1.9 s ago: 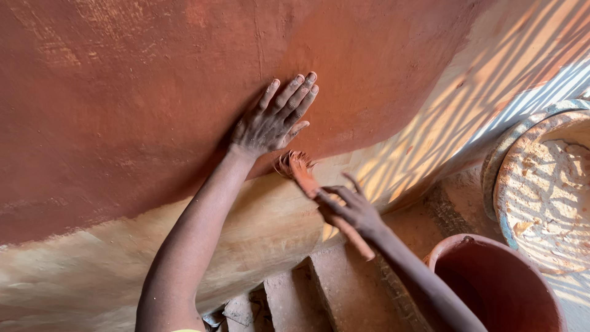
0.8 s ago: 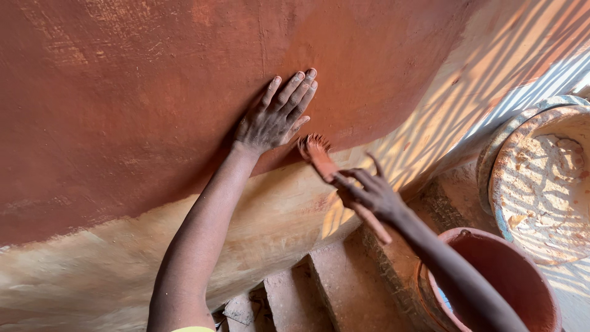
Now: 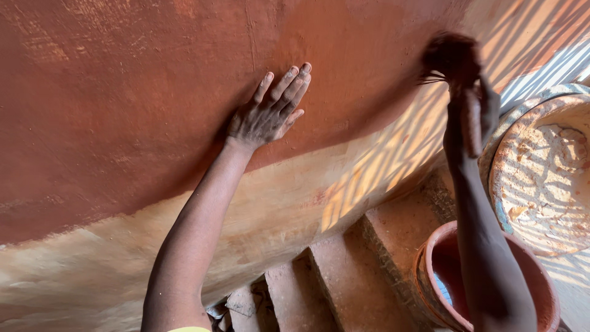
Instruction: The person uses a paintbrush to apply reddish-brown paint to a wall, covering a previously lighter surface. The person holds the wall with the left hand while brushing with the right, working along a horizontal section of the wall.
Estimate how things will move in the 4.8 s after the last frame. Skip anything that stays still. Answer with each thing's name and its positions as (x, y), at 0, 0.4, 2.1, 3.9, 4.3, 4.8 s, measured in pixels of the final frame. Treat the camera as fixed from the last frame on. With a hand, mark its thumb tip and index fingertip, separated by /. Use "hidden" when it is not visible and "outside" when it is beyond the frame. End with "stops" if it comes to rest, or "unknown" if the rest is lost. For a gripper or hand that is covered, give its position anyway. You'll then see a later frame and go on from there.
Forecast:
paint-covered wide paintbrush: (464, 88) (408, 116) (380, 122) (359, 137) (317, 181) (327, 227)
left hand: (301, 112)/(307, 79) (298, 108)/(306, 78) (291, 103)/(307, 77) (294, 106)/(309, 76) (294, 108)/(307, 80) (260, 131)/(259, 93)
right hand: (449, 109)/(447, 97) (414, 140)/(407, 122) (392, 118)/(381, 117) (350, 147)/(355, 128) (314, 194)/(309, 175) (329, 237)/(324, 215)

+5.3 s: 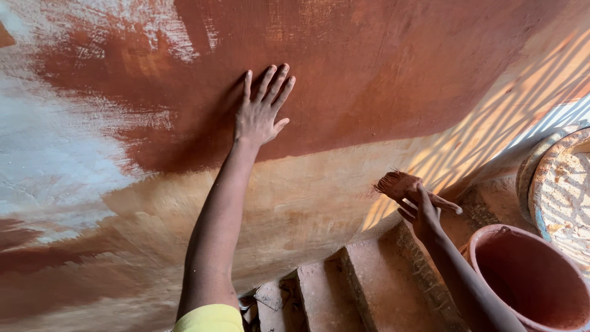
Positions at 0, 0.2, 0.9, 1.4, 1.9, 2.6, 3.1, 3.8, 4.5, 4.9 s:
paint-covered wide paintbrush: (418, 193) (400, 181) (266, 118) (200, 70) (189, 64) (201, 48) (242, 132) (249, 149) (210, 54) (234, 118)
left hand: (286, 120)/(292, 75) (285, 132)/(290, 76) (272, 131)/(263, 102) (211, 85)/(206, 70) (191, 68)/(192, 50) (204, 49)/(216, 47) (234, 119)/(248, 118) (244, 150)/(262, 142) (216, 62)/(223, 53) (236, 118)/(242, 116)
right hand: (421, 183)/(413, 187) (400, 172)/(393, 175) (266, 145)/(269, 108) (269, 82)/outside (282, 60)/(266, 4) (290, 45)/outside (287, 53)/outside (289, 37)/(275, 4) (292, 40)/(278, 3) (297, 36)/(276, 1)

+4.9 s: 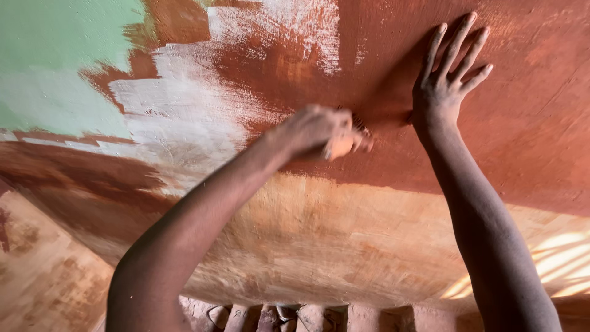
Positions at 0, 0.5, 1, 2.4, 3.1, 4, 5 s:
paint-covered wide paintbrush: (348, 140) (361, 14) (353, 156) (374, 16) (371, 42) (353, 107) (369, 173)
left hand: (351, 141)/(357, 141) (356, 14)/(368, 1) (354, 151)/(365, 152) (370, 18)/(390, 4) (363, 39)/(382, 31) (348, 102)/(374, 105) (371, 173)/(374, 160)
right hand: (449, 79)/(445, 39) (446, 84)/(446, 47) (430, 102)/(448, 47) (417, 108)/(433, 64) (425, 111)/(429, 71) (434, 111)/(434, 76) (410, 115)/(436, 82)

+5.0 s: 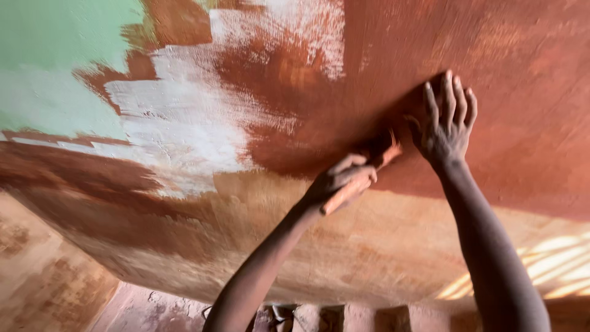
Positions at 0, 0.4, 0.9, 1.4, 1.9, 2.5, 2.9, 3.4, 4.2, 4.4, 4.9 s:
paint-covered wide paintbrush: (366, 172) (313, 165) (304, 177) (338, 200) (339, 201) (321, 200) (256, 145) (257, 124) (282, 137) (285, 172) (277, 173)
left hand: (368, 173)/(370, 160) (326, 171)/(327, 165) (302, 186)/(298, 174) (344, 212)/(342, 200) (332, 207)/(332, 199) (320, 209)/(322, 202) (269, 156)/(267, 147) (264, 131)/(264, 124) (278, 146)/(292, 146) (283, 172)/(305, 172) (278, 170)/(296, 172)
right hand: (406, 116)/(431, 84) (403, 119)/(427, 89) (404, 124)/(426, 93) (414, 121)/(433, 89) (416, 125)/(438, 95) (349, 122)/(373, 89) (351, 120)/(371, 90) (351, 121)/(368, 90) (352, 117)/(371, 88) (354, 120)/(370, 91) (354, 122)/(371, 93)

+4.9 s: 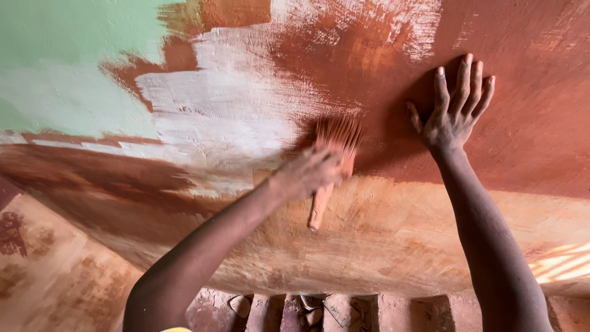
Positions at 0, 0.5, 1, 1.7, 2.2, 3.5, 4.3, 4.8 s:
paint-covered wide paintbrush: (331, 169) (347, 102) (342, 117) (337, 96) (333, 137) (323, 186) (337, 136) (324, 121)
left hand: (330, 166)/(354, 167) (337, 116)/(351, 115) (331, 121)/(347, 121) (336, 102)/(346, 101) (335, 142)/(348, 135) (335, 190)/(321, 182) (354, 143)/(336, 137) (353, 164)/(337, 161)
right hand: (415, 105)/(443, 71) (415, 106)/(442, 71) (413, 106)/(440, 71) (410, 105)/(435, 71) (407, 104)/(432, 71) (402, 107)/(430, 75) (400, 113)/(425, 82) (399, 114)/(419, 81)

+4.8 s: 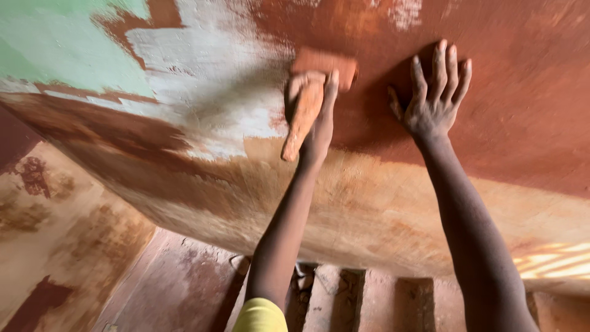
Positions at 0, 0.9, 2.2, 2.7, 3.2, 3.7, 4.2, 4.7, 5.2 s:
paint-covered wide paintbrush: (314, 90) (325, 113) (321, 143) (302, 163) (330, 125) (314, 130) (303, 135) (309, 120) (351, 111)
left hand: (337, 137)/(324, 133) (350, 103)/(332, 102) (337, 150)/(307, 143) (318, 164)/(299, 159) (347, 119)/(326, 104) (331, 144)/(312, 123) (316, 146)/(305, 130) (319, 140)/(308, 132) (358, 126)/(345, 115)
right hand: (396, 96)/(417, 62) (400, 96)/(424, 63) (412, 99)/(432, 68) (411, 101)/(443, 68) (342, 182)/(365, 127) (318, 171)/(311, 156) (338, 143)/(348, 124) (384, 92)/(403, 75) (380, 135)/(422, 73)

